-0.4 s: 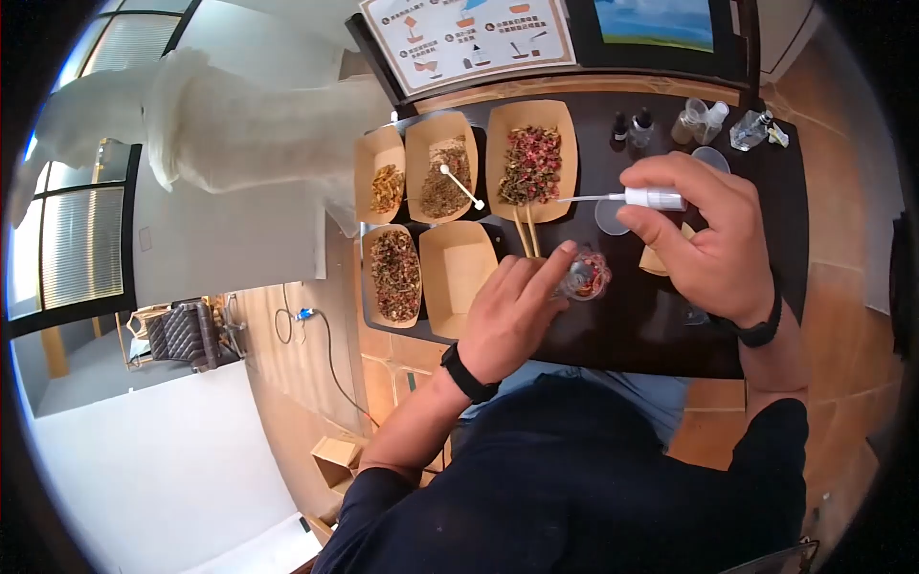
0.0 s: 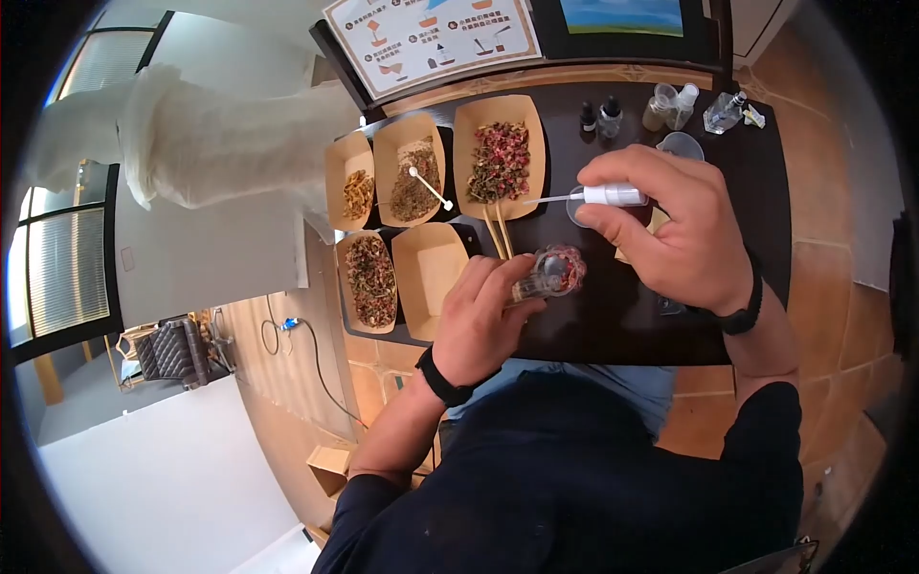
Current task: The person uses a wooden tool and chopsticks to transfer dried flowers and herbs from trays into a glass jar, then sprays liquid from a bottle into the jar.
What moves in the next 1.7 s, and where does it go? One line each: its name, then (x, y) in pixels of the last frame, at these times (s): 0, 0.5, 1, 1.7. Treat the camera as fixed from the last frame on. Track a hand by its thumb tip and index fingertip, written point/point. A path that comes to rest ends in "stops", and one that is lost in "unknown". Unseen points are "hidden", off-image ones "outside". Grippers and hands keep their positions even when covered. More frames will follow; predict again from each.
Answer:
white spray pump head with dip tube: (609, 195) (602, 206) (601, 208) (598, 220)
small clear spray bottle body: (527, 287) (518, 293) (516, 289) (485, 255)
left hand: (536, 304)/(531, 262) (533, 305)/(518, 264) (532, 302)/(520, 254) (497, 272)/(477, 233)
right hand: (593, 212)/(593, 180) (585, 227)/(587, 193) (585, 229)/(586, 196) (589, 240)/(581, 211)

